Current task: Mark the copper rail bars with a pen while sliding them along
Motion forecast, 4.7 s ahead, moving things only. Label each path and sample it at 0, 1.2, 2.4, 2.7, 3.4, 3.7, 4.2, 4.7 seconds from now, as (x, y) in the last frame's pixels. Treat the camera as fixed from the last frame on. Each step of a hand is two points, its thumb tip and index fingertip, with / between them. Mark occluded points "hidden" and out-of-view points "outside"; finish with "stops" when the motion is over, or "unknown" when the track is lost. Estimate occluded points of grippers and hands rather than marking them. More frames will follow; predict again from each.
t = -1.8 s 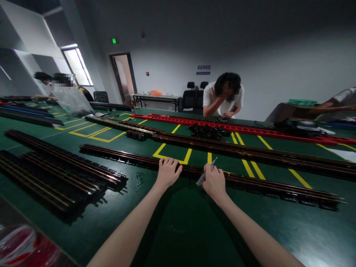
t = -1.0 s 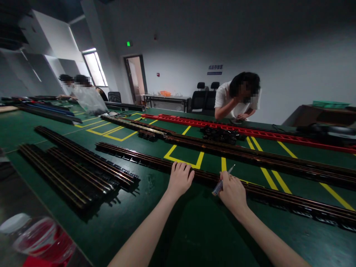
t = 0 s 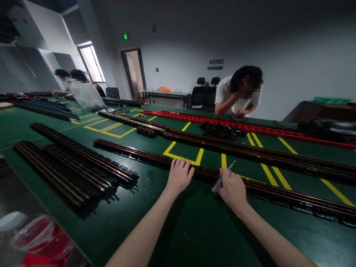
gray marker pen: (221, 179) (222, 182) (222, 181) (222, 181) (228, 183) stops

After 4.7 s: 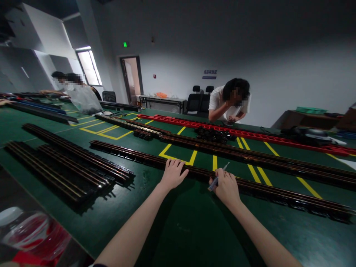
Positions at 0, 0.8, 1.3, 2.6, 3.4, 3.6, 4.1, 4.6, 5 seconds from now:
long black rail with copper bars: (204, 174) (203, 174) (203, 174) (213, 176) (224, 179) (225, 180) (226, 180) (234, 183) (236, 183)
right hand: (213, 178)/(215, 178) (212, 178)/(214, 178) (213, 177)/(213, 175) (220, 179)/(215, 175) (219, 178)/(212, 170) (216, 180)/(210, 173) stops

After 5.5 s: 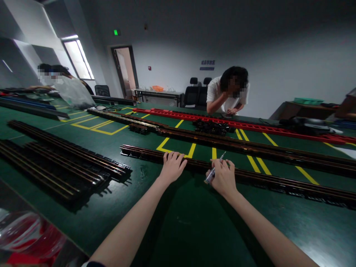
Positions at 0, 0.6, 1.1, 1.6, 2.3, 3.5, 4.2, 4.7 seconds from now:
long black rail with copper bars: (240, 176) (244, 176) (244, 176) (250, 177) (254, 179) (259, 179) (264, 181) (271, 182)
gray marker pen: (214, 171) (218, 170) (213, 171) (212, 172) (212, 173) (214, 171) (219, 171) (227, 168)
left hand: (185, 160)/(184, 156) (185, 160)/(184, 156) (185, 159)/(185, 157) (185, 160)/(186, 157) (185, 160)/(185, 157) (185, 159)/(184, 156) (184, 160)/(184, 155) (172, 154)/(169, 149)
right hand: (211, 170)/(211, 166) (219, 172)/(216, 166) (214, 170)/(211, 166) (213, 173)/(209, 168) (216, 171)/(208, 166) (208, 168)/(210, 166) (213, 172)/(215, 169) (213, 167)/(225, 167)

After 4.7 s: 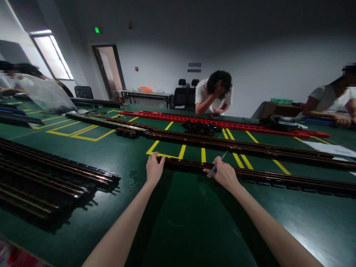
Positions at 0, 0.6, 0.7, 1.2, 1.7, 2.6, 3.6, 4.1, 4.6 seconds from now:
long black rail with copper bars: (253, 177) (259, 183) (258, 184) (249, 187) (241, 184) (223, 178) (228, 179) (231, 180) (232, 181)
gray marker pen: (215, 167) (207, 170) (206, 171) (208, 175) (213, 173) (180, 149) (175, 152) stops
left hand: (163, 157)/(159, 153) (155, 156)/(156, 154) (153, 156)/(156, 154) (153, 158)/(155, 154) (152, 158)/(156, 157) (153, 157)/(156, 161) stops
right hand: (203, 167)/(214, 166) (195, 170)/(205, 168) (194, 171)/(204, 167) (196, 172)/(205, 170) (203, 175)/(208, 172) (168, 148)/(168, 156) (167, 150)/(164, 155) stops

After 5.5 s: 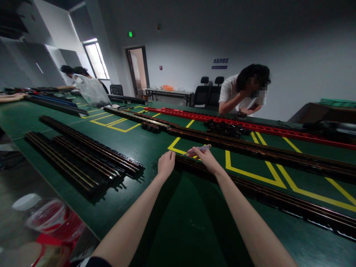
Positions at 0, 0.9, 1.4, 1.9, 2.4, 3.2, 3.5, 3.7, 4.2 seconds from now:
long black rail with copper bars: (264, 193) (265, 192) (265, 193) (265, 192) (265, 192) (269, 195) stops
gray marker pen: (200, 149) (203, 149) (207, 148) (208, 149) (210, 149) (211, 150) (217, 151) (219, 153) (222, 153)
left hand: (173, 153)/(176, 157) (174, 153)/(176, 158) (173, 153)/(176, 158) (174, 153)/(176, 159) (173, 153)/(176, 159) (182, 157)/(184, 158) (186, 164)/(190, 158) (188, 167)/(190, 159) (190, 168)/(191, 160)
right hand: (191, 146)/(188, 152) (195, 144)/(192, 152) (201, 146)/(198, 152) (199, 147)/(198, 153) (202, 146)/(200, 153) (200, 147)/(200, 154) (205, 149)/(205, 156) (207, 150)/(207, 157) (211, 150)/(210, 157)

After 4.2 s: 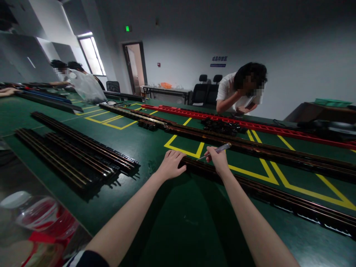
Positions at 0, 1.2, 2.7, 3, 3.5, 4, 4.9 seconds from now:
long black rail with copper bars: (264, 191) (262, 191) (263, 192) (259, 190) (256, 188) stops
gray marker pen: (217, 151) (218, 150) (218, 149) (213, 150) (207, 153) (208, 153) (216, 150)
left hand: (185, 165)/(187, 157) (186, 165)/(186, 157) (186, 162)/(187, 156) (181, 161)/(186, 156) (177, 160)/(183, 156) stops
right hand: (206, 147)/(205, 155) (209, 147)/(207, 155) (207, 146)/(207, 155) (199, 147)/(200, 155) (195, 149)/(195, 158) (196, 148)/(195, 155) (203, 145)/(204, 155)

